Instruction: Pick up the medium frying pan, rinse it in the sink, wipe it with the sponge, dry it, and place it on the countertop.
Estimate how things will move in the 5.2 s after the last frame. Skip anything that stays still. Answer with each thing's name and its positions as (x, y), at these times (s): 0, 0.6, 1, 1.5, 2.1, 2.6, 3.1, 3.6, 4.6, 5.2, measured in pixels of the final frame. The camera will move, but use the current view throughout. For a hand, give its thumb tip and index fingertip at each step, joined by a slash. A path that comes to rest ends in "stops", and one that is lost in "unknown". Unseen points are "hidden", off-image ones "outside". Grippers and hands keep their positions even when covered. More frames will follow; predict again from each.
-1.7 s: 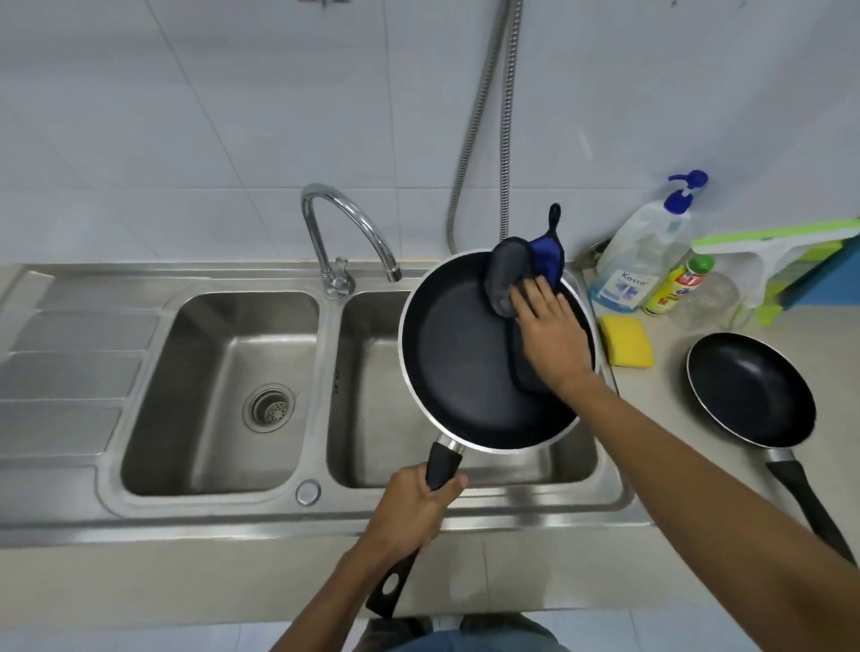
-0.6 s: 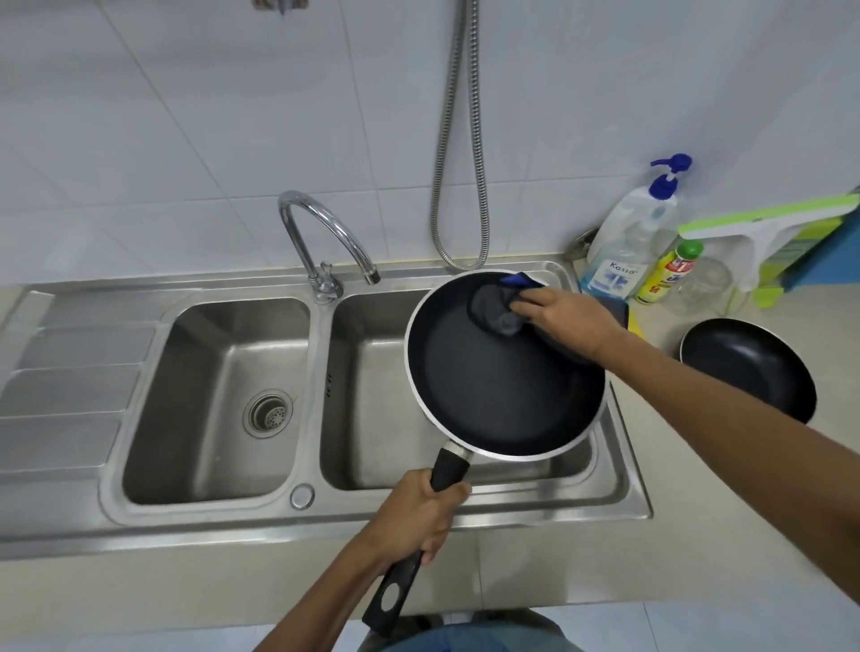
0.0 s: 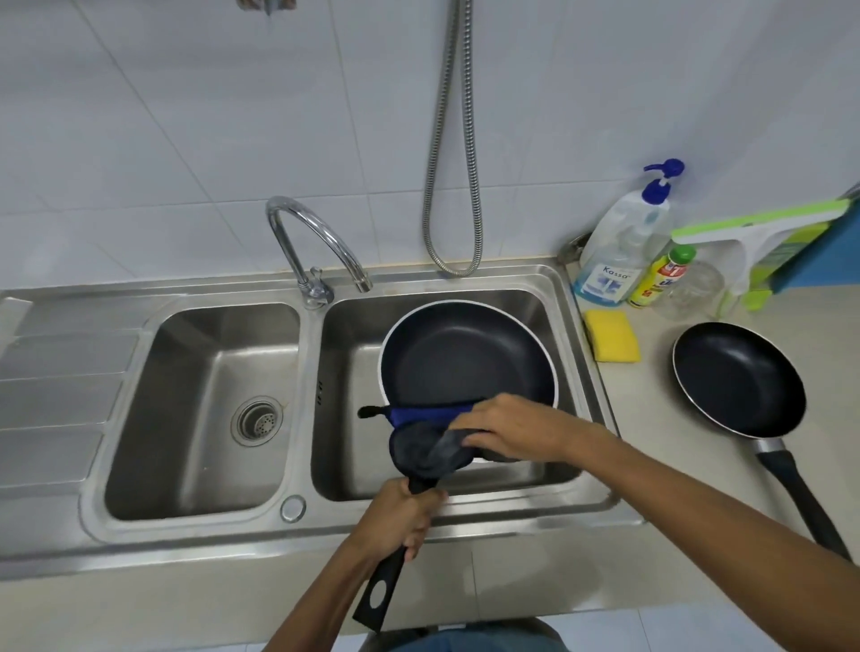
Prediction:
medium black frying pan: (468, 376) (456, 370) (463, 359) (445, 353) (474, 377) (594, 338) outside (854, 376) (830, 386) (824, 388)
gray and blue cloth: (433, 437) (643, 445) (658, 460) stops
left hand: (444, 496)/(422, 508) (458, 480)/(440, 494) (482, 466)/(470, 486) (506, 446)/(523, 485) (538, 494)/(567, 533) (726, 502)/(748, 541) outside outside outside outside
right hand: (460, 435)/(446, 427) (643, 457)/(646, 431) (598, 447)/(619, 425) (528, 484)/(520, 455) (581, 552)/(567, 506) (792, 590)/(769, 532) outside outside outside outside

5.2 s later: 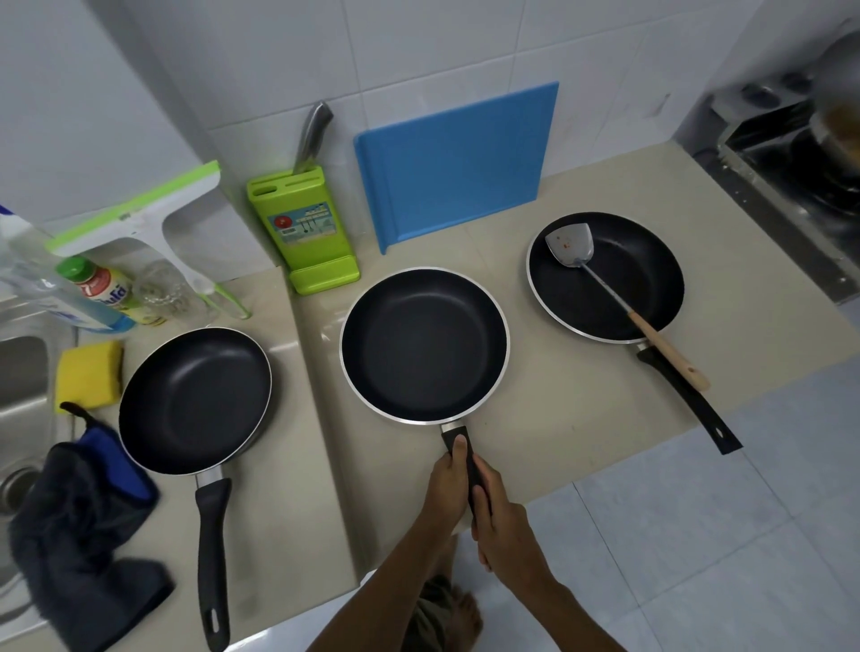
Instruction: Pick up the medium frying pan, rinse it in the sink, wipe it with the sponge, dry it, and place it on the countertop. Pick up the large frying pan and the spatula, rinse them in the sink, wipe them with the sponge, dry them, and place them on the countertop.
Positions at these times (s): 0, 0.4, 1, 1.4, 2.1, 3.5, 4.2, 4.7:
large black frying pan: (605, 278) (605, 278) (605, 278) (605, 278) (605, 278) (608, 276) (292, 403) outside
metal spatula with wooden handle: (621, 302) (621, 302) (621, 302) (621, 302) (621, 302) (618, 295) (314, 437) outside
left hand: (458, 439)/(482, 467) (457, 442)/(481, 471) (459, 440)/(480, 465) (466, 451)/(447, 460) (671, 386)/(612, 351) (698, 358)/(679, 352) (445, 569)/(425, 548) outside
right hand: (469, 491)/(470, 461) (474, 493)/(471, 463) (474, 492)/(470, 462) (488, 496)/(481, 463) (663, 393)/(674, 357) (710, 379)/(684, 399) (483, 612)/outside outside

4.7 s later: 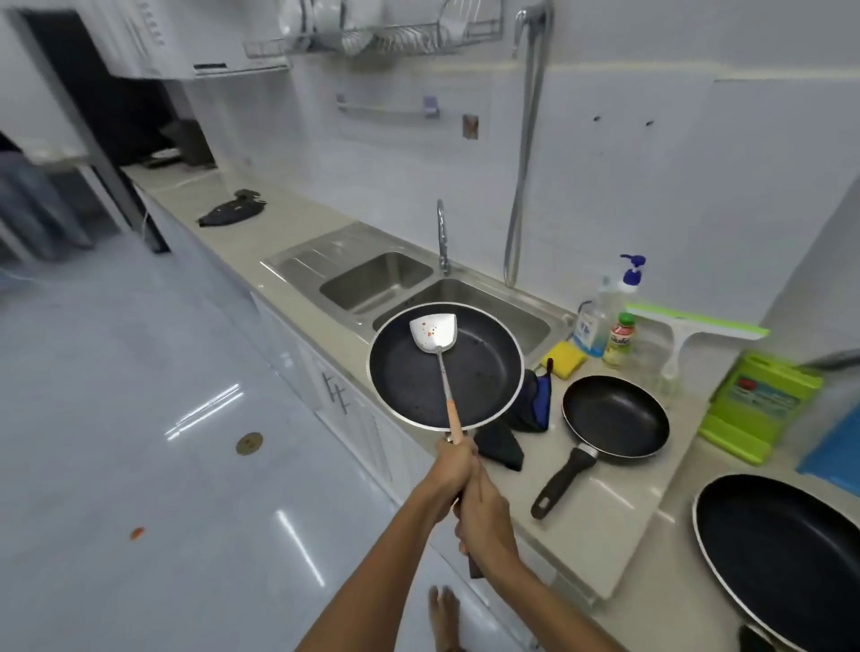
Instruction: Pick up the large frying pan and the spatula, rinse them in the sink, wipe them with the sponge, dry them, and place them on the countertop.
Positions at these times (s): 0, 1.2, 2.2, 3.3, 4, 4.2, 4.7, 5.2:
large black frying pan: (446, 366) (437, 291) (440, 295) (442, 303) stops
metal spatula with wooden handle: (446, 383) (430, 294) (434, 297) (441, 288) (459, 336) (466, 339) (473, 348) (477, 355)
left hand: (471, 448)/(472, 451) (422, 325)/(418, 329) (424, 323)/(420, 333) (418, 309)/(429, 338) (420, 316)/(413, 332) (423, 327)/(417, 331) stops
right hand: (477, 463)/(457, 482) (408, 311)/(414, 307) (406, 315)/(409, 319) (426, 310)/(425, 315) (438, 356)/(433, 361) (453, 353)/(448, 357) (464, 361)/(459, 366) (462, 366)/(466, 380)

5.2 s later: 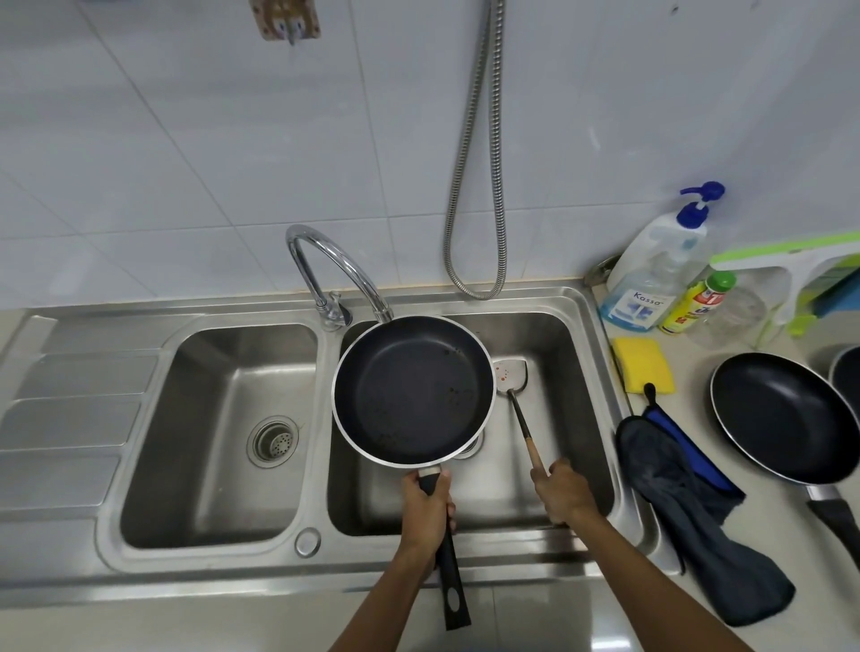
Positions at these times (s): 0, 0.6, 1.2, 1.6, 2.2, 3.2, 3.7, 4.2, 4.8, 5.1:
large black frying pan: (414, 391) (415, 391) (428, 390) (416, 392) (412, 390) (421, 394) (406, 404) (402, 388) (422, 394) (428, 378)
metal spatula with wooden handle: (524, 428) (530, 452) stops
yellow sponge: (642, 364) (642, 364) (642, 364) (642, 364) (642, 364) (642, 364) (642, 364) (642, 364) (637, 350) (452, 395)
left hand: (445, 475)/(435, 477) (444, 472)/(448, 471) (327, 374)/(320, 379) (340, 320)/(341, 281) (322, 343)/(329, 317) (336, 312)/(336, 306) (455, 498)/(459, 535) (467, 487)/(470, 514) (468, 511)/(466, 526) (467, 499)/(462, 505)
right hand: (535, 469)/(549, 477) (442, 493)/(438, 514) (454, 503)/(457, 472) (452, 507)/(456, 476) (445, 506)/(452, 473) (463, 513)/(472, 480) (455, 529)/(444, 514) (484, 499)/(480, 507) (632, 362)/(663, 348) (473, 420)/(461, 393)

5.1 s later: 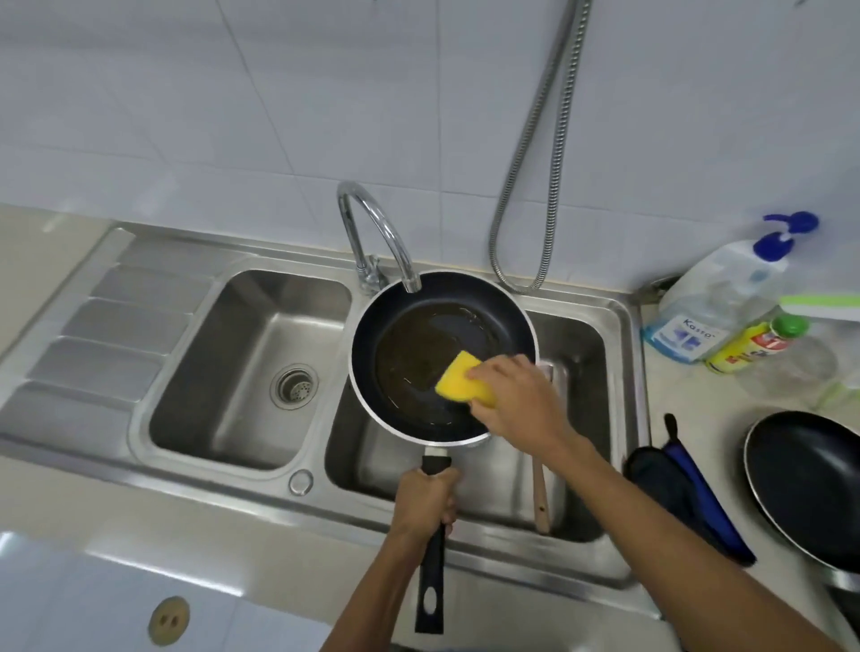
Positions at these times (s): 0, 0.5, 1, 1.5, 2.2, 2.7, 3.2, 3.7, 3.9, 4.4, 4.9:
large black frying pan: (443, 358) (435, 372) (464, 366) (476, 361) (436, 355) (443, 376) (447, 365) (465, 370) (449, 367) (461, 365) (486, 361)
yellow sponge: (464, 380) (459, 336) (427, 337) (397, 365) (474, 323) (518, 356) (416, 326) (422, 353) (435, 376) (400, 390) (385, 328)
left hand: (454, 483)/(446, 486) (446, 496)/(434, 500) (468, 492)/(458, 493) (478, 482)/(472, 488) (447, 478)/(437, 482) (451, 494)/(440, 497) (443, 487)/(432, 495) (461, 488)/(449, 491) (453, 478)/(436, 482) (456, 475)/(450, 475) (474, 477)/(467, 482)
right hand: (478, 409)/(473, 381) (479, 349)/(474, 341) (446, 348)/(433, 325) (412, 380)/(408, 364) (488, 348)/(485, 322) (529, 373)/(536, 360) (427, 347)/(427, 324) (438, 375)/(440, 362) (456, 402)/(437, 377) (404, 403)/(389, 379) (394, 345)/(381, 333)

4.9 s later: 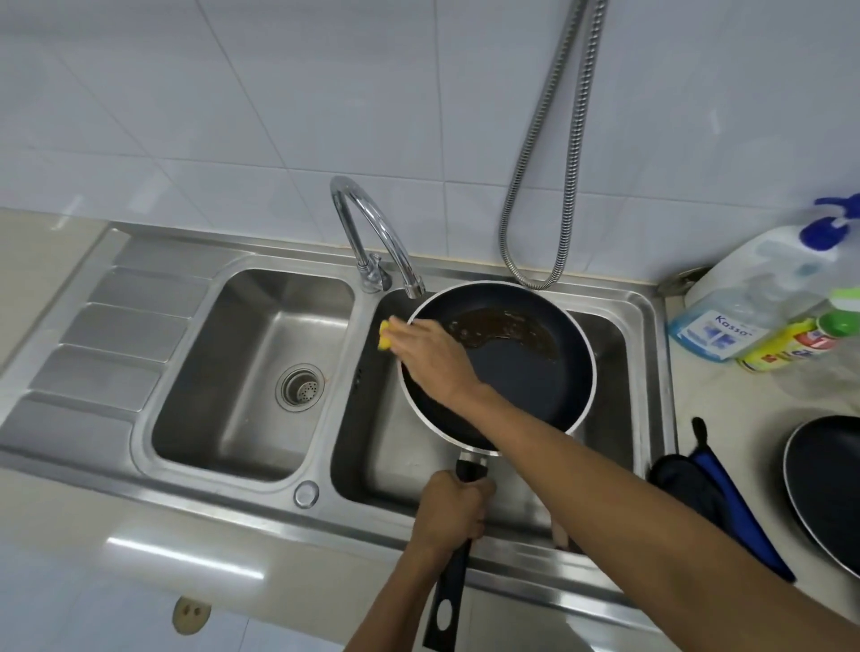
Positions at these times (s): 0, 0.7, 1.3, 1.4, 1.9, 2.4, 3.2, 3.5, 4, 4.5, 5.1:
large black frying pan: (497, 367) (462, 368) (440, 390) (439, 397) (438, 411) (446, 405) (450, 398) (457, 412) (438, 421) (423, 412) (431, 391)
yellow sponge: (387, 335) (445, 448) (511, 388) (519, 369) (504, 400) (685, 370) (698, 392) stops
left hand: (487, 493)/(479, 500) (464, 482)/(455, 486) (447, 509)/(434, 517) (446, 516)/(434, 530) (441, 535)/(431, 547) (450, 530)/(438, 537) (474, 465)/(489, 494) (480, 467)/(499, 504) (389, 445)/(388, 481) (348, 308)/(346, 291) (376, 284)/(387, 246)
right hand: (398, 349)/(384, 336) (469, 453)/(446, 445) (529, 393)/(511, 393) (534, 377)/(517, 377) (521, 407)/(507, 407) (668, 378)/(697, 384) (476, 490)/(455, 530) (487, 475)/(471, 526) (508, 500)/(473, 520) (469, 524)/(469, 550) (440, 539)/(439, 549)

